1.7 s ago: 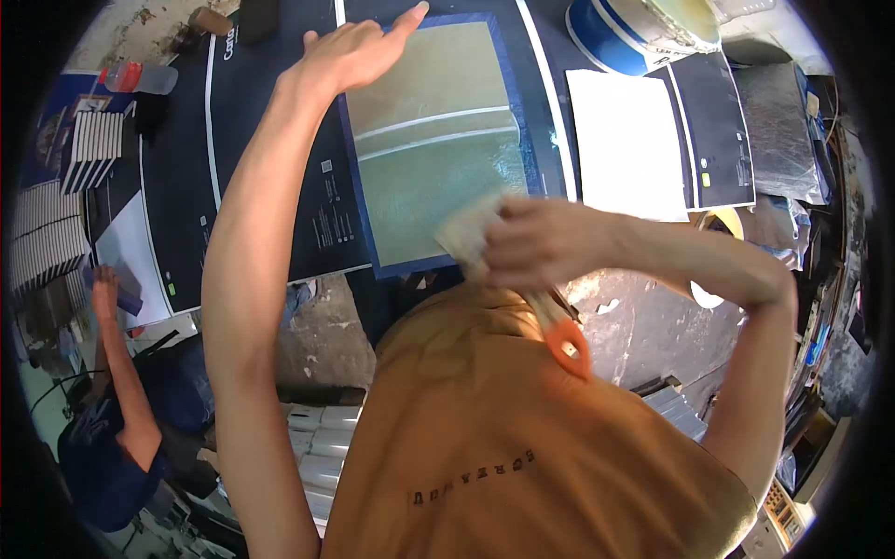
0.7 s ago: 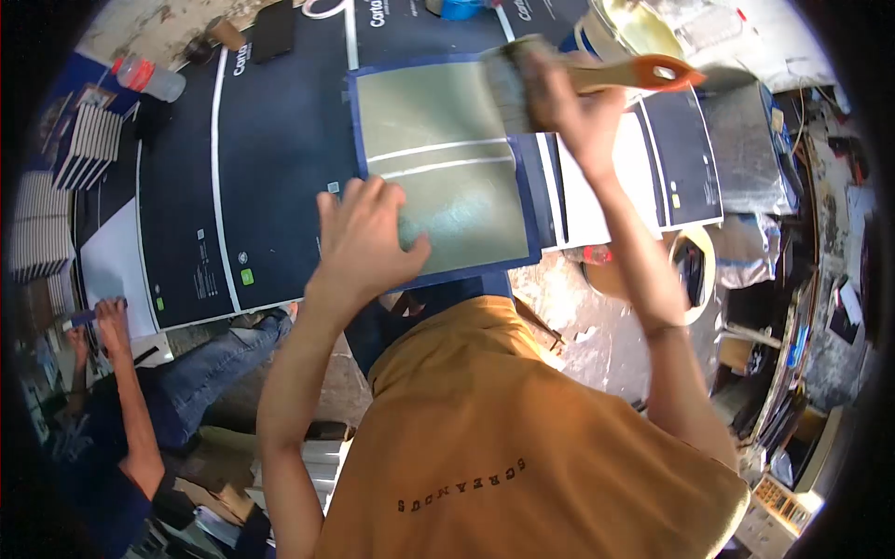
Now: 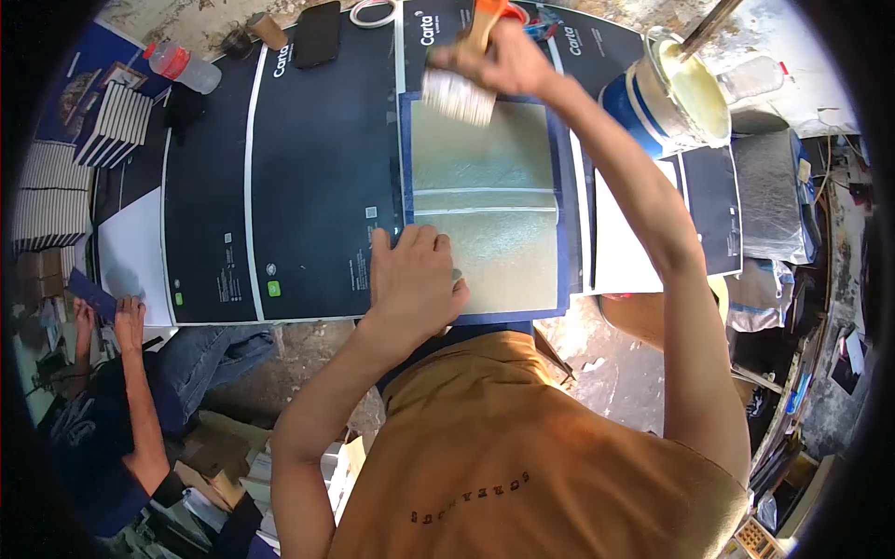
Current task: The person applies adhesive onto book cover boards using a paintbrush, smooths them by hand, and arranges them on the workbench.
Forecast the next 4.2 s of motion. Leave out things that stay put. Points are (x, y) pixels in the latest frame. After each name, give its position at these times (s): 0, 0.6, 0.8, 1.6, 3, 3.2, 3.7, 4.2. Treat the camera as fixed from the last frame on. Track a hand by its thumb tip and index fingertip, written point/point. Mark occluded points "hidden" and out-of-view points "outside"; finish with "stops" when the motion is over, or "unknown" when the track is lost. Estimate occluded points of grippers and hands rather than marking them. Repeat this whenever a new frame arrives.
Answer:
wide paintbrush with orange handle: (473, 53) (477, 152) (585, 153) (679, 166) (659, 298) (701, 306) (684, 287) (682, 274)
blue-edged book cover board: (484, 201) (484, 201) (484, 201) (484, 201) (442, 197) (394, 201) (206, 247) (103, 296)
left hand: (457, 281)/(443, 249) (458, 281)/(445, 250) (461, 284)/(445, 253) (423, 187)/(401, 156) (363, 189)/(359, 183) (318, 200)/(316, 194) (169, 245)/(156, 244) (233, 133)/(224, 119)
right hand: (441, 65)/(446, 61) (447, 177)/(456, 149) (561, 176)/(564, 155) (662, 159)/(661, 154) (655, 284)/(650, 285) (709, 295)/(709, 284) (700, 277)/(700, 267) (697, 270)/(693, 259)

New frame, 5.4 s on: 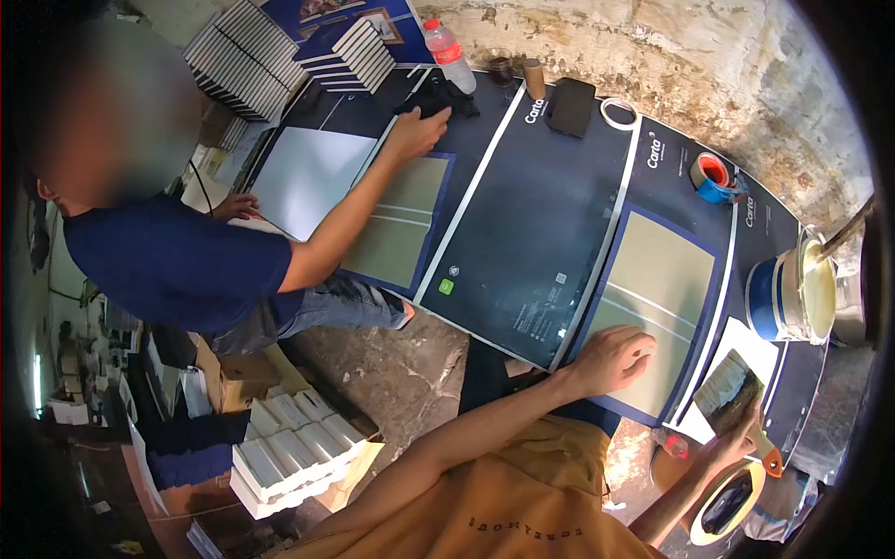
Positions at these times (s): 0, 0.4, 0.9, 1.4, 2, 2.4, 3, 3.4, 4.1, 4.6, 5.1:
wide paintbrush with orange handle: (740, 409) (740, 411) (735, 411) (734, 410) (733, 408) (744, 399) (847, 179) (801, 157) (774, 146) stops
left hand: (647, 357)/(651, 348) (646, 357)/(651, 347) (645, 358)/(650, 347) (645, 358)/(650, 347) (646, 358)/(652, 347) (646, 358)/(652, 347) (624, 318)/(637, 319) (605, 308)/(623, 317) (622, 294)/(631, 311) (609, 307)/(624, 316) (610, 302)/(625, 313)

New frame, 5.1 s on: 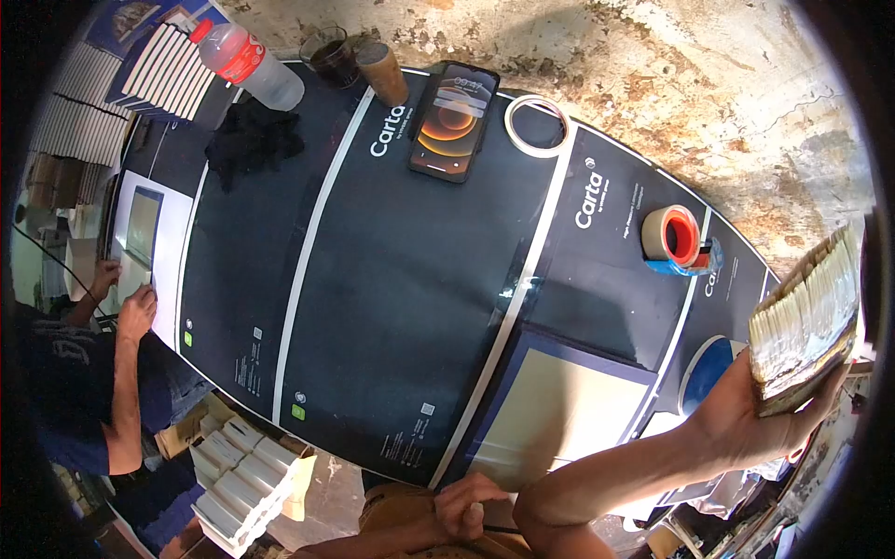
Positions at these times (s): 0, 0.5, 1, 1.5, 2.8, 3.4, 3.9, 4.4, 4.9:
wide paintbrush with orange handle: (805, 356) (805, 362) (804, 390) (808, 408) (800, 420) (767, 294) (773, 252) (838, 413) hidden
left hand: (474, 503)/(501, 492) (471, 503)/(498, 493) (478, 492)/(502, 478) (460, 479)/(485, 465) (506, 508)/(515, 490) (505, 503)/(512, 488) (500, 503)/(511, 485) (495, 517)/(505, 502) (477, 524)/(489, 510)
right hand: (830, 379)/(848, 355) (833, 383)/(847, 354) (802, 382)/(845, 402) unknown

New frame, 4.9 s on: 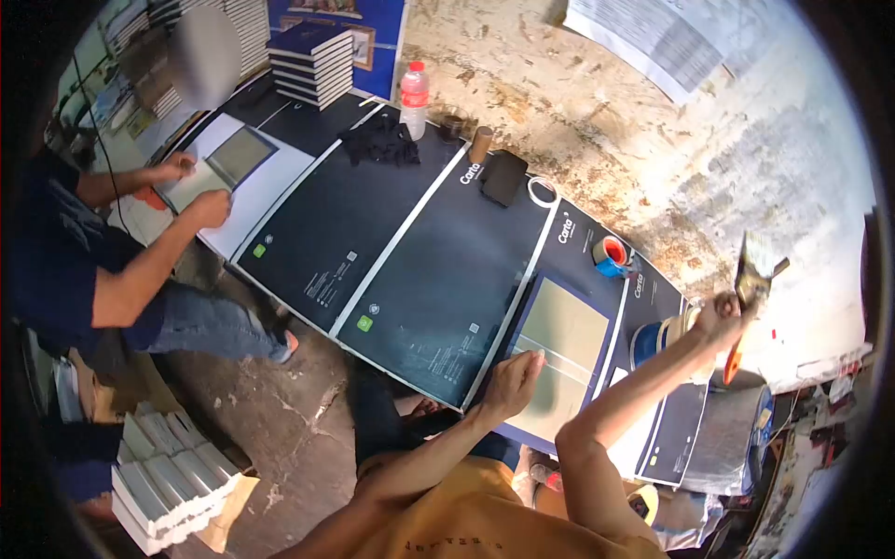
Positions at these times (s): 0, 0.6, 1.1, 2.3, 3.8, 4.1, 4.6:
wide paintbrush with orange handle: (747, 296) (791, 350) (782, 356) (761, 369) (737, 356) (748, 343) (736, 364)
left hand: (538, 357)/(537, 365) (541, 361)/(542, 366) (541, 358)/(542, 366) (550, 367)/(544, 372) (544, 357)/(545, 371) (534, 366)/(544, 380) (535, 383)/(539, 391)
right hand: (760, 301)/(751, 296) (793, 376)/(792, 356) (782, 384)/(783, 360) (774, 361)/(767, 363) (746, 337)/(743, 349) (758, 323)/(756, 336) (744, 343)/(746, 363)

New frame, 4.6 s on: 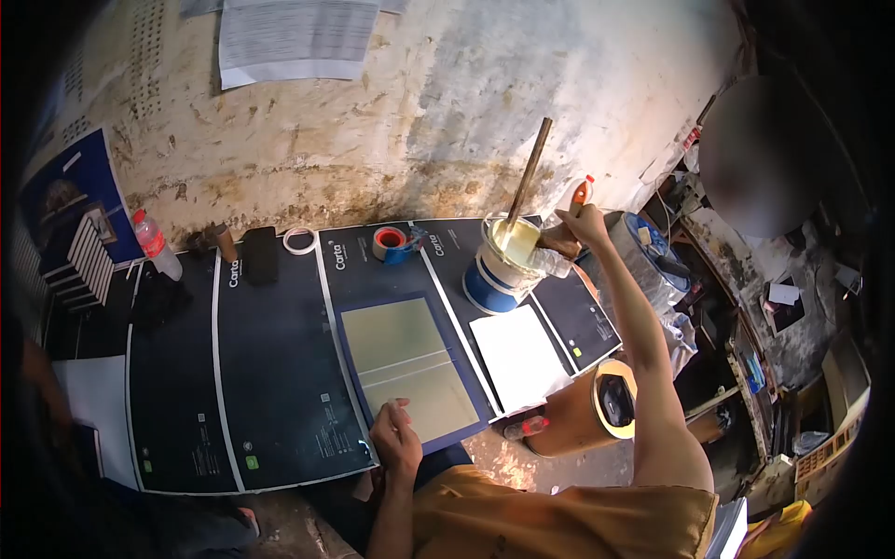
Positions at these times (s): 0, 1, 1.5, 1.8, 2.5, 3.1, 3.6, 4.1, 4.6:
wide paintbrush with orange handle: (566, 233) (387, 286) (416, 307) (424, 300) (477, 334) (454, 388) (452, 336) (440, 293) (444, 320)
left hand: (393, 405)/(406, 406) (386, 420)/(381, 400) (381, 415)/(390, 401) (378, 412)/(391, 397) (361, 429)/(376, 399) (347, 441)/(361, 404) (361, 425)/(384, 402) stops
right hand: (558, 213)/(575, 225) (380, 289)/(372, 260) (424, 299)/(428, 294) (421, 289)/(426, 293) (474, 321)/(481, 325) (447, 381)/(458, 381) (446, 325)/(457, 330) (426, 277)/(441, 282) (438, 307)/(448, 311)

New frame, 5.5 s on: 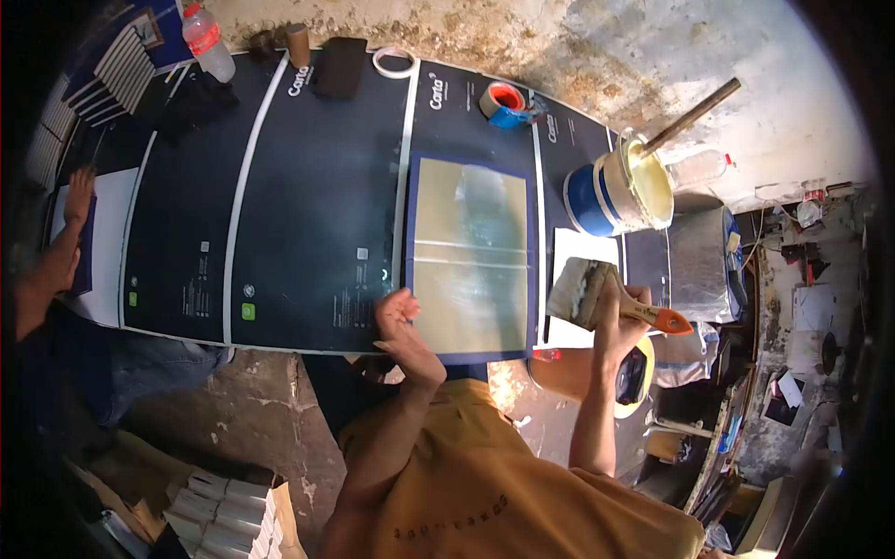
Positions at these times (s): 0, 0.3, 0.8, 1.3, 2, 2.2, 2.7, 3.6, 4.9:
wide paintbrush with orange handle: (604, 299) (515, 318) (530, 323) (555, 243) (705, 255) (729, 275) (696, 293) (539, 215) (525, 108)
left hand: (377, 344)/(406, 291) (368, 347)/(390, 291) (387, 348)/(422, 296) (409, 328)/(447, 303) (418, 320)/(446, 303) (416, 316)/(445, 302) (422, 317)/(452, 302) stops
right hand: (613, 281)/(615, 294) (504, 307)/(514, 318) (519, 321)/(527, 315) (540, 241)/(541, 230) (715, 247)/(714, 249) (742, 274)/(738, 281) (714, 286)/(708, 294) (525, 206)/(535, 212) (512, 115)/(511, 116)

